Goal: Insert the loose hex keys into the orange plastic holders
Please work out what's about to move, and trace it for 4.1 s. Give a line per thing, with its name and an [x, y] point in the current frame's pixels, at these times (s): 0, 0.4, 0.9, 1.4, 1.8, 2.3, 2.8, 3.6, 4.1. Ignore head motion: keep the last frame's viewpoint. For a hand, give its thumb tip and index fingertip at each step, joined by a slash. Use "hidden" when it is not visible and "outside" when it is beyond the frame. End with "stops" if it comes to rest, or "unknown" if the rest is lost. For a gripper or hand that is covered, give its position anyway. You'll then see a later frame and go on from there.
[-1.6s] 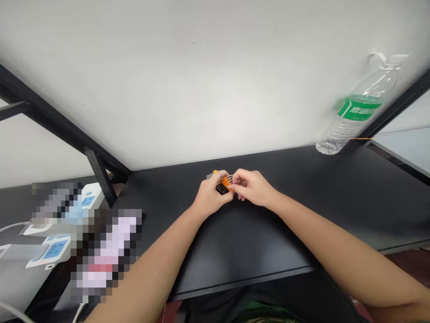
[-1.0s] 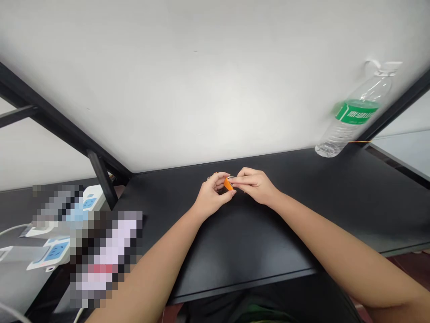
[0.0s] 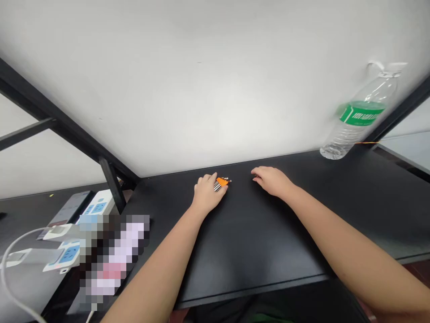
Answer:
orange hex key holder: [222, 182] [227, 190] [230, 190] [229, 189] [229, 186] [232, 190] [229, 190] [223, 183] [231, 185]
orange hex key holder: [251, 180] [262, 171] stops
left hand: [224, 187]/[218, 175] [227, 195]/[227, 184] [231, 197]/[228, 188] [228, 196]/[231, 183] [229, 193]/[229, 181] [233, 195]/[234, 185] [230, 195]/[231, 178] [223, 180]/[221, 171] [236, 190]/[233, 176]
right hand: [256, 178]/[251, 176] [237, 189]/[240, 189] [239, 195]/[241, 196] [249, 188]/[250, 189] [243, 186]/[243, 184] [240, 195]/[236, 190] [256, 181]/[252, 182] [256, 192]/[251, 190] [238, 190]/[236, 187]

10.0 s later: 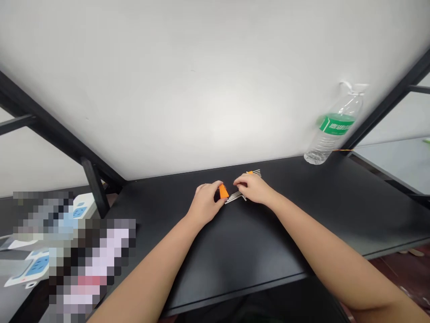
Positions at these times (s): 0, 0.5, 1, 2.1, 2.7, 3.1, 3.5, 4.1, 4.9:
large silver hex key: [234, 199] [234, 199] [234, 199] [234, 199] [234, 199] [234, 199] [232, 202] [232, 188] hidden
right hand: [239, 187]/[234, 188] [230, 191]/[225, 188] [231, 192]/[225, 188] [237, 185]/[233, 185] [245, 182]/[239, 184] [244, 190]/[238, 192] [244, 200]/[242, 204] [244, 185]/[238, 189] [233, 200]/[226, 200]

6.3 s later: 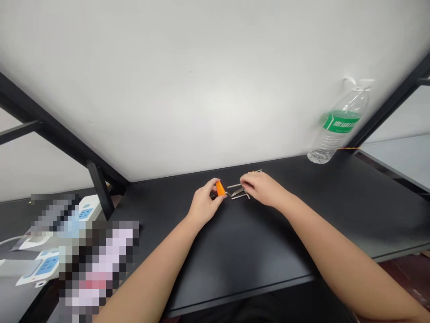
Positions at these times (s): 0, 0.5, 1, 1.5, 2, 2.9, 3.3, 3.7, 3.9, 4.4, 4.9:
orange hex key holder: [220, 189] [223, 192] [222, 190] [222, 190] [223, 192] [224, 191] [223, 191] [224, 192] [223, 191] [228, 197] [224, 192]
silver hex key: [234, 186] [229, 193] hidden hidden hidden hidden hidden hidden hidden hidden hidden
silver hex key: [240, 196] [238, 197] [237, 197] [232, 191] [231, 191] hidden hidden hidden hidden hidden hidden
left hand: [223, 195]/[221, 182] [226, 198]/[225, 184] [225, 197]/[225, 182] [224, 197]/[225, 182] [226, 198]/[227, 184] [226, 198]/[226, 183] [226, 198]/[226, 183] [227, 198]/[227, 184] [226, 197]/[226, 183] [231, 201]/[231, 191] [228, 199]/[226, 185]
right hand: [245, 186]/[243, 191] [236, 194]/[232, 199] [242, 198]/[241, 198] [243, 194]/[240, 195] [241, 191]/[238, 196] [244, 192]/[245, 194] [244, 189]/[241, 191] [239, 189]/[232, 192] [239, 188]/[234, 192] [232, 194]/[229, 197] [238, 193]/[238, 195]

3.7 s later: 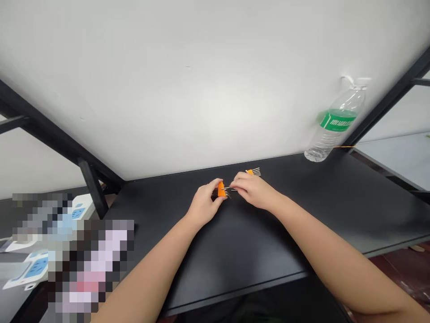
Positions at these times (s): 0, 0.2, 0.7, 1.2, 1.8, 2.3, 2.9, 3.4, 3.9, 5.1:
thin silver hex key: hidden hidden hidden hidden [238, 197] [231, 185] [228, 186] [229, 186] [229, 187] hidden
right hand: [237, 187]/[230, 190] [237, 186]/[231, 190] [230, 192]/[226, 195] [236, 191]/[236, 193] [247, 198]/[245, 198] [242, 194]/[240, 196] [239, 188]/[237, 193] [237, 186]/[236, 192] [237, 188]/[237, 194] [241, 185]/[240, 188]

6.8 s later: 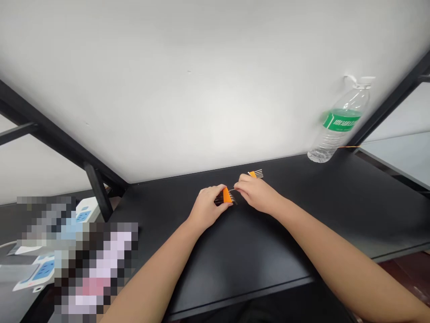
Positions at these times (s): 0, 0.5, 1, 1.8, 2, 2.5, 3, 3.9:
orange hex key holder: [227, 196] [228, 196] [230, 199] [226, 196] [227, 196] [228, 201] [231, 201] [217, 192]
left hand: [230, 202]/[228, 191] [230, 204]/[230, 191] [232, 206]/[233, 191] [226, 203]/[229, 188] [226, 204]/[230, 190] [228, 206]/[233, 196] [232, 207]/[234, 193] [220, 196]/[218, 189]
right hand: [240, 189]/[237, 194] [239, 191]/[234, 197] [233, 188]/[237, 191] [241, 197]/[240, 198] [240, 194]/[239, 197] [239, 193]/[240, 199] [230, 189]/[236, 190] [245, 193]/[246, 193]

